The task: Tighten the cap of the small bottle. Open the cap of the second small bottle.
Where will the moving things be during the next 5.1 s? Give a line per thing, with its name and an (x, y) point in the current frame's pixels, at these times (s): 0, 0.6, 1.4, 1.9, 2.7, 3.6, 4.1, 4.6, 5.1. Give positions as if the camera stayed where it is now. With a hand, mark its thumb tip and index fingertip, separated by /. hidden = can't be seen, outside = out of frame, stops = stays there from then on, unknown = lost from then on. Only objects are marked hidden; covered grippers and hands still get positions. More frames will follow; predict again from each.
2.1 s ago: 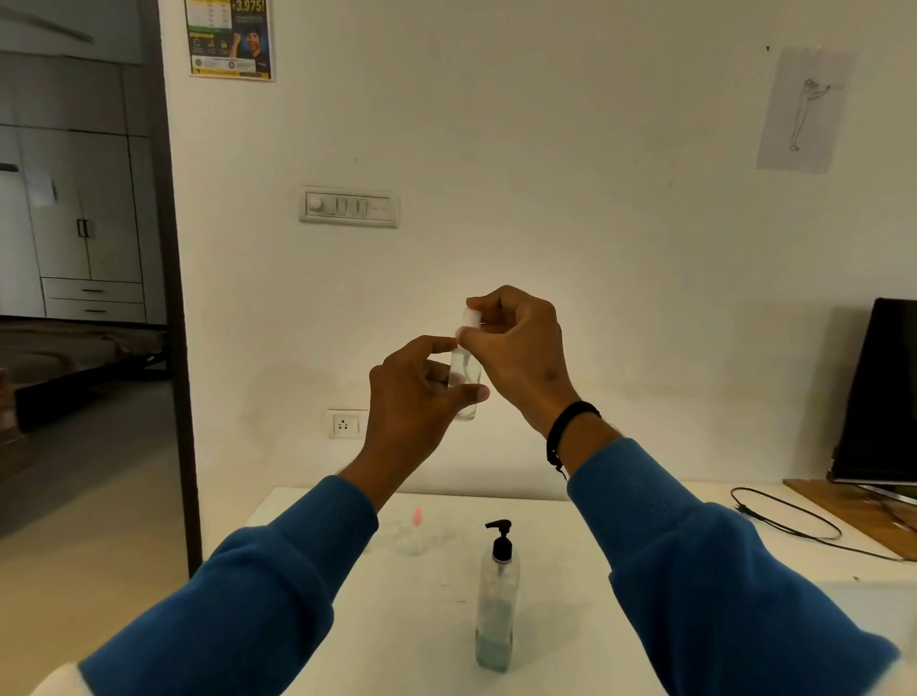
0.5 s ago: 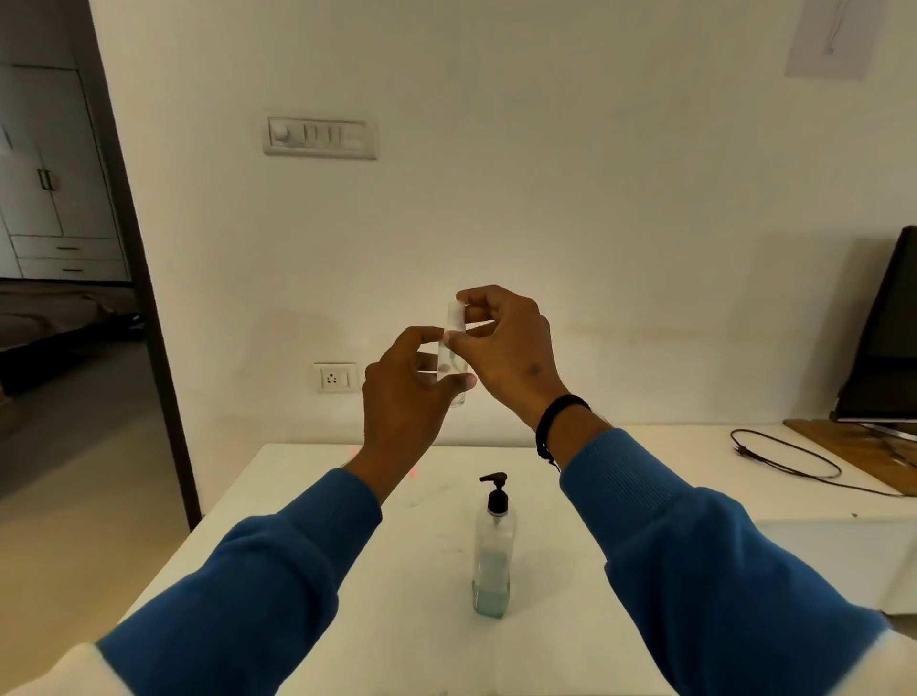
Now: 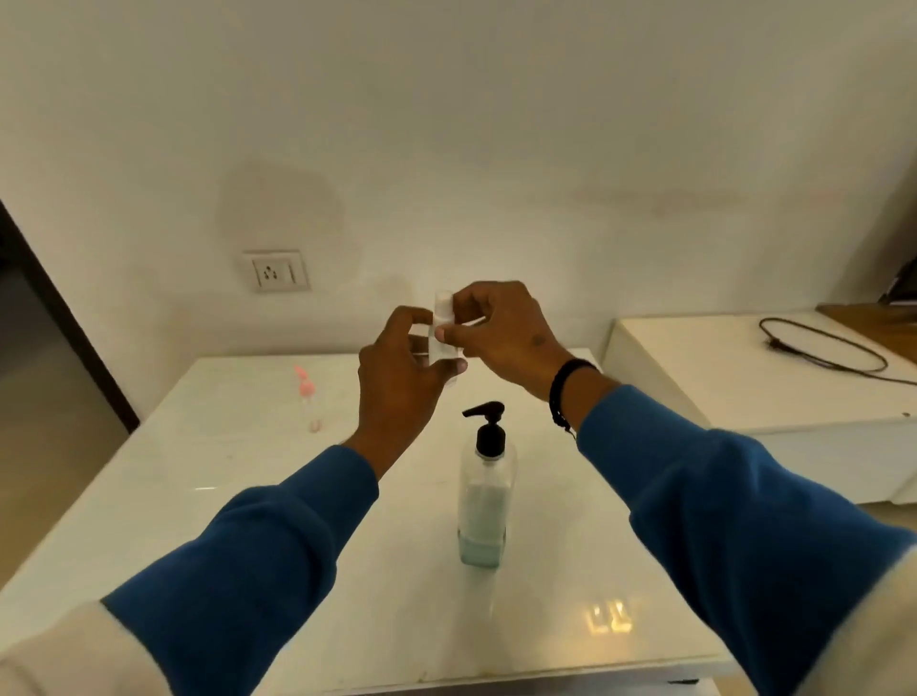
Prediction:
small clear bottle with white spray cap: (444, 342) (433, 388) (441, 395) (440, 405) stops
small clear plastic bottle: (379, 409) (379, 409) (379, 409) (382, 400) (387, 385) (331, 124) hidden hidden hidden
pink spray cap with tube: (376, 383) (376, 383) (376, 383) (376, 383) (388, 363) (348, 36) outside hidden hidden
left hand: (468, 359)/(436, 323) (446, 403)/(426, 383) (455, 407)/(433, 388) (392, 388)/(366, 382) (403, 376)/(386, 376) (388, 83)/(352, 103) unknown
right hand: (435, 331)/(447, 317) (431, 393)/(436, 383) (448, 395)/(448, 386) (429, 340)/(438, 329) (379, 362)/(375, 357) (296, 12)/outside unknown

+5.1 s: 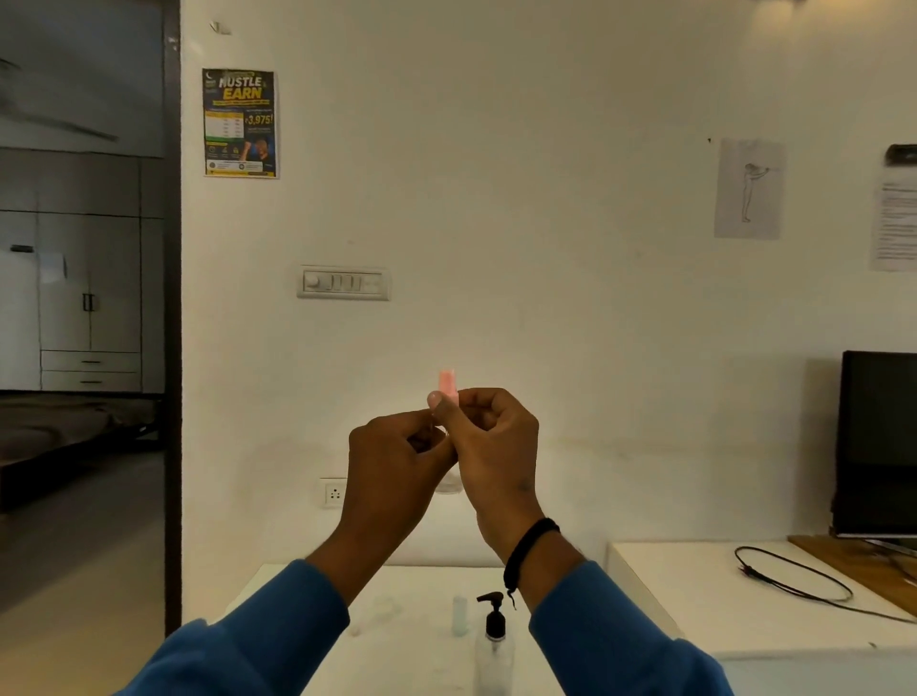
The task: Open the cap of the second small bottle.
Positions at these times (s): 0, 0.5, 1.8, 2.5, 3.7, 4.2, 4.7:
small clear plastic bottle: (449, 456) (447, 462) (445, 463) (445, 467) (440, 474) (434, 477) (434, 480)
pink spray cap with tube: (449, 389) (448, 395) (447, 397) (448, 400) (443, 407) (430, 407) (428, 408)
left hand: (461, 419)/(454, 432) (463, 426)/(452, 431) (450, 436)/(454, 443) (452, 439)/(453, 439) (447, 445)/(443, 451) (445, 449)/(439, 455) (463, 453)/(413, 490)
right hand: (434, 392)/(450, 397) (451, 396)/(442, 401) (444, 402)/(453, 398) (442, 403)/(459, 392) (447, 403)/(438, 407) (435, 408)/(426, 417) (413, 421)/(435, 406)

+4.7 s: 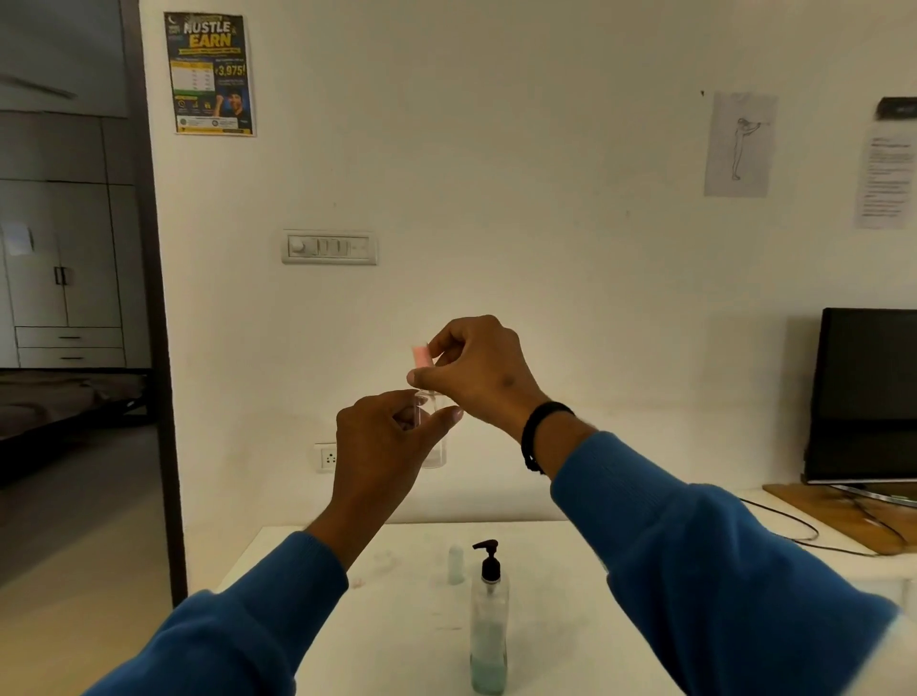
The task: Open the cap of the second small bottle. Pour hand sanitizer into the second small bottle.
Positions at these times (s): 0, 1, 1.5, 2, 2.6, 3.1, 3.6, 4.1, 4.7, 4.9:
small clear plastic bottle: (431, 431) (434, 417) (421, 434) (397, 518) (360, 633) (358, 635) (383, 610) (435, 561) (454, 564) (459, 558)
pink spray cap with tube: (423, 363) (507, 170) (517, 336) (446, 503) (393, 662) (373, 682) (367, 687) (361, 693) stops
left hand: (459, 403)/(412, 439) (462, 398)/(414, 430) (442, 421)/(410, 445) (418, 520)/(397, 494) (377, 632)/(360, 616) (372, 635)/(356, 624) (398, 610)/(382, 595) (446, 559)/(427, 535) (465, 565)/(445, 547) (467, 561)/(449, 542)
right hand: (409, 374)/(430, 360) (483, 178)/(511, 151) (503, 331)/(532, 343) (435, 501)/(452, 518) (387, 664)/(396, 672) (370, 680)/(375, 688) (403, 554)/(408, 561) (509, 487)/(511, 498) (488, 534)/(490, 534) (488, 535)/(492, 534)

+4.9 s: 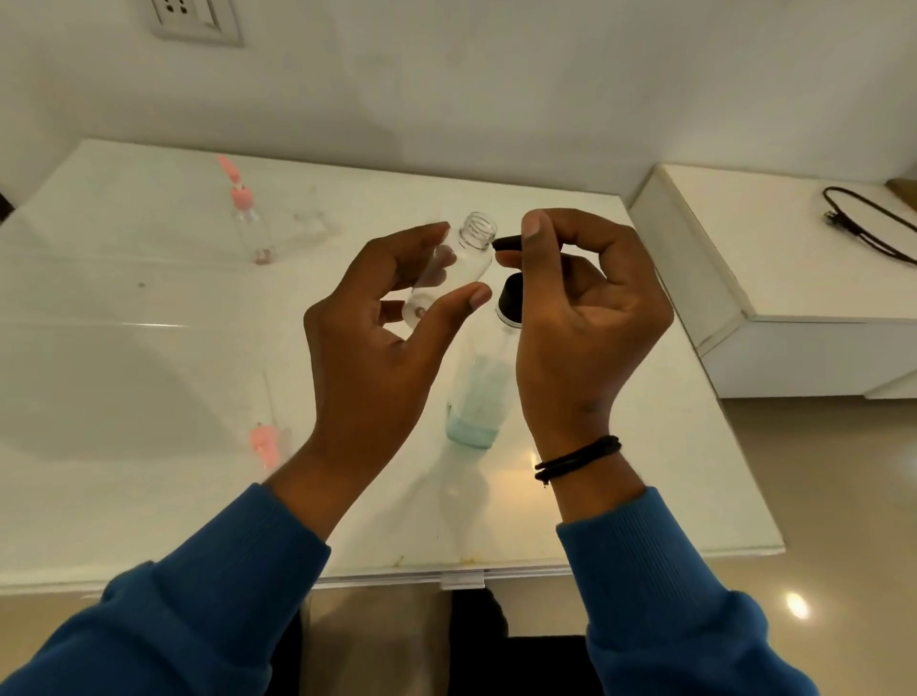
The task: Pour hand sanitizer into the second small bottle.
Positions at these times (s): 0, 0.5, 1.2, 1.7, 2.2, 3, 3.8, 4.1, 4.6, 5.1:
small clear plastic bottle: (450, 270) (417, 268) (443, 281) stops
left hand: (472, 281)/(428, 227) (436, 283)/(410, 221) (472, 295)/(432, 234) (459, 306)/(431, 243) (453, 321)/(415, 267) (448, 320)/(417, 264) (449, 319)/(420, 265) stops
right hand: (541, 225)/(552, 223) (540, 230)/(549, 229) (529, 227)/(553, 235) (556, 221)/(539, 250) (572, 236)/(551, 290) (567, 214)/(547, 268) (556, 227)/(536, 270) (554, 225)/(536, 264) (554, 226)/(532, 263) (551, 226)/(533, 255)

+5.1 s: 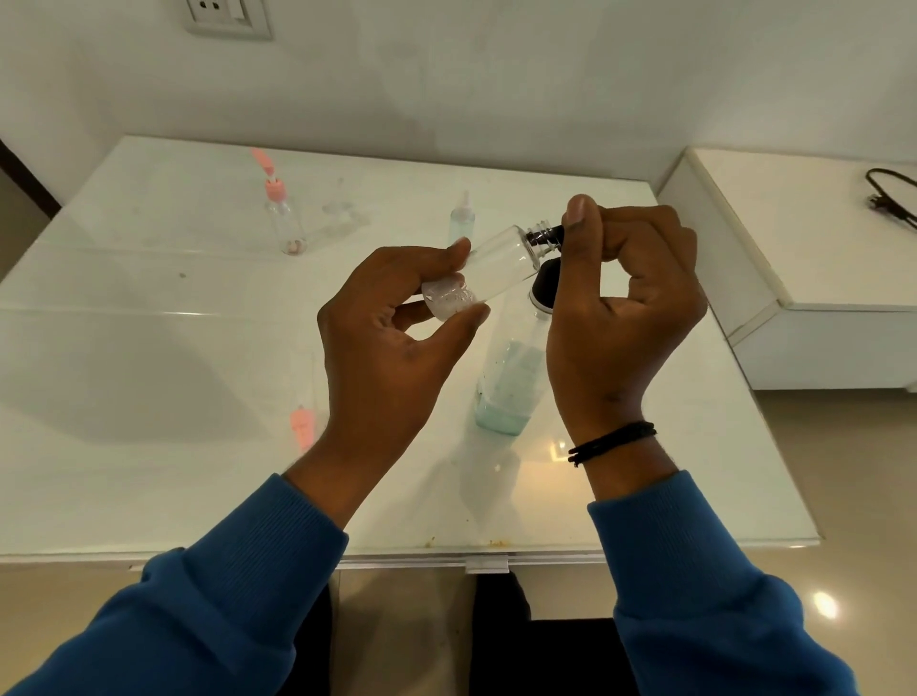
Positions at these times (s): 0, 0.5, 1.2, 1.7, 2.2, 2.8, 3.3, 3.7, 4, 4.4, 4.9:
right hand: (588, 211)/(569, 241) (593, 204)/(571, 246) (588, 207)/(572, 248) (592, 198)/(579, 245) (599, 199)/(578, 246) (593, 205)/(567, 253) (591, 202)/(570, 248) (596, 205)/(575, 253) (600, 195)/(576, 246) (603, 192)/(583, 245) (596, 202)/(576, 246)

